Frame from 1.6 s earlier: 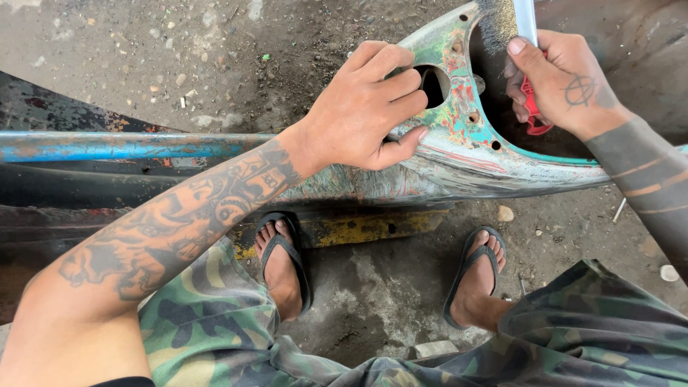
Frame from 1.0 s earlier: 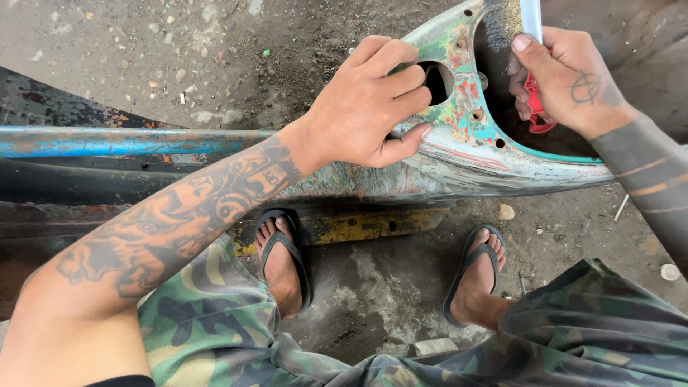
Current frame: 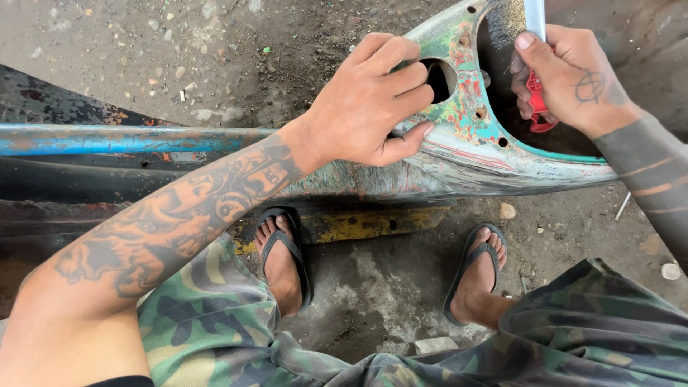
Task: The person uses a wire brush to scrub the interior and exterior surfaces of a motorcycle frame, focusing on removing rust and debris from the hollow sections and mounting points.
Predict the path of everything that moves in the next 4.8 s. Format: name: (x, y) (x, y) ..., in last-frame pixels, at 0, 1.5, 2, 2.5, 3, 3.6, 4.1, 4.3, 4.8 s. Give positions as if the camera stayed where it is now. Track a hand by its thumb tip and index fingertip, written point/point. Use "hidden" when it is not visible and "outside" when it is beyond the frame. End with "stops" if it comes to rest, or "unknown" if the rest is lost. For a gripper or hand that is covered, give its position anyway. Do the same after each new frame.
wire brush with red handle: (534, 43) (545, 34) (529, 44) (527, 42) (526, 41) (529, 34) (533, 30) (538, 12) outside
right hand: (518, 36)/(527, 75) (528, 25)/(545, 63) (511, 43)/(530, 80) (522, 41)/(516, 80) (524, 40)/(518, 81) (527, 28)/(519, 67) (538, 41)/(532, 29) (555, 29)/(539, 2) outside

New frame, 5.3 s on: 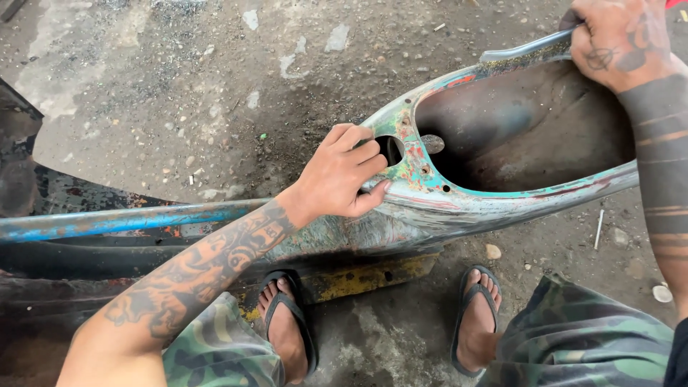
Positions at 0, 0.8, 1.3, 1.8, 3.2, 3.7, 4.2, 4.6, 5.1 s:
wire brush with red handle: (572, 37) (503, 50) (600, 31) (612, 22) hidden (545, 42) (492, 61) (599, 32) (590, 32)
right hand: (587, 29)/(576, 31) (515, 51)/(502, 47) (605, 32)/(591, 32) (621, 24)/(607, 23) unknown

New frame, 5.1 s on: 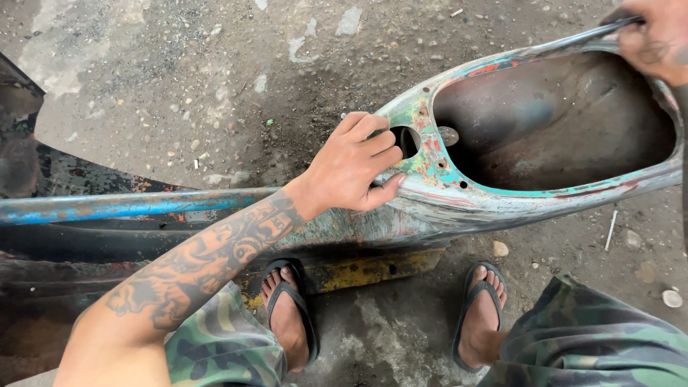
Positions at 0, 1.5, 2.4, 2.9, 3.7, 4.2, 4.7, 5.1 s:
wire brush with red handle: (621, 23) (598, 32) (539, 58) (525, 61) (521, 67) (499, 77) (484, 85) (458, 99)
left hand: (404, 176)/(387, 163) (393, 177)/(379, 164) (390, 173)/(376, 164) (391, 175)/(375, 164) (393, 174)/(375, 164) (392, 176)/(382, 163) (386, 179)/(388, 157) (386, 179)/(390, 156)
right hand: (631, 26)/(604, 23) (658, 64)/(649, 47) (528, 64)/(542, 53) (530, 73)/(535, 64) (523, 77)/(526, 56) (497, 87)/(492, 48) (495, 94)/(475, 55) (463, 114)/(447, 65)

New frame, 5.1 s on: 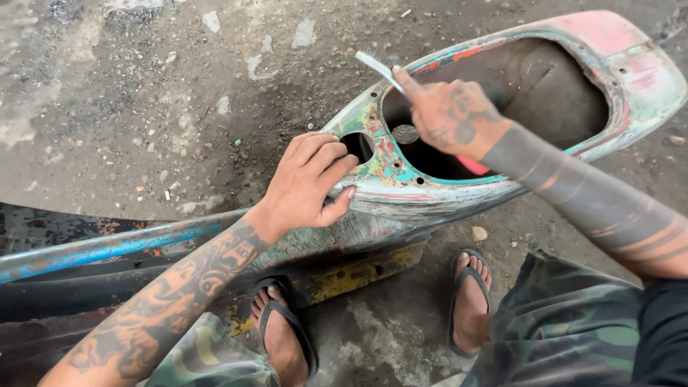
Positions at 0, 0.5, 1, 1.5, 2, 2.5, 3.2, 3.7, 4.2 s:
wire brush with red handle: (415, 99) (414, 104) (418, 109) (446, 94) (460, 77) (519, 34) (464, 69) (451, 70) (439, 71)
right hand: (422, 113)/(399, 68) (415, 119)/(397, 70) (420, 117)/(400, 71) (451, 104)/(430, 54) (462, 87)/(450, 42) (506, 40)/(509, 38) (455, 73)/(444, 52) (442, 72)/(449, 66) (428, 75)/(429, 66)

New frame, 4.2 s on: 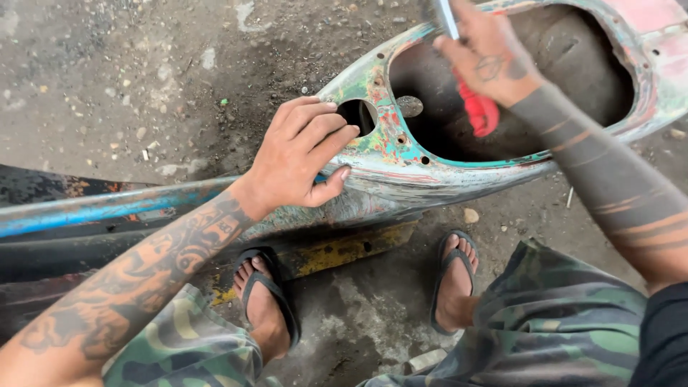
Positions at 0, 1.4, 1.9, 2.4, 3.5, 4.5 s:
wire brush with red handle: (454, 39) (466, 39) (470, 37) (460, 41) (448, 50) (472, 48)
right hand: (441, 42)/(443, 31) (444, 30)/(456, 11) (454, 35)/(468, 8) (445, 49)/(470, 30) (440, 62)/(448, 39) (457, 61)/(463, 67)

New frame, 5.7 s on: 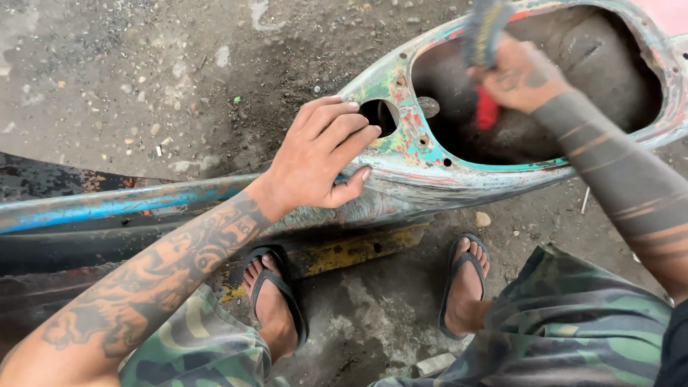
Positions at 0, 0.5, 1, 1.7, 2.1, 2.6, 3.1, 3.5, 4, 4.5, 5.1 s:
wire brush with red handle: (487, 54) (538, 50) (550, 56) (480, 79) (521, 60) (487, 68) (473, 57) (462, 53) (477, 47) (503, 43) (520, 35)
right hand: (478, 70)/(477, 59) (525, 57)/(538, 48) (532, 61)/(546, 57) (471, 89)/(480, 80) (503, 58)/(514, 70) (481, 64)/(483, 53) (469, 60)/(487, 54) (455, 52)/(465, 50) (480, 34)/(490, 26) (490, 34)/(516, 40) (500, 28)/(521, 34)

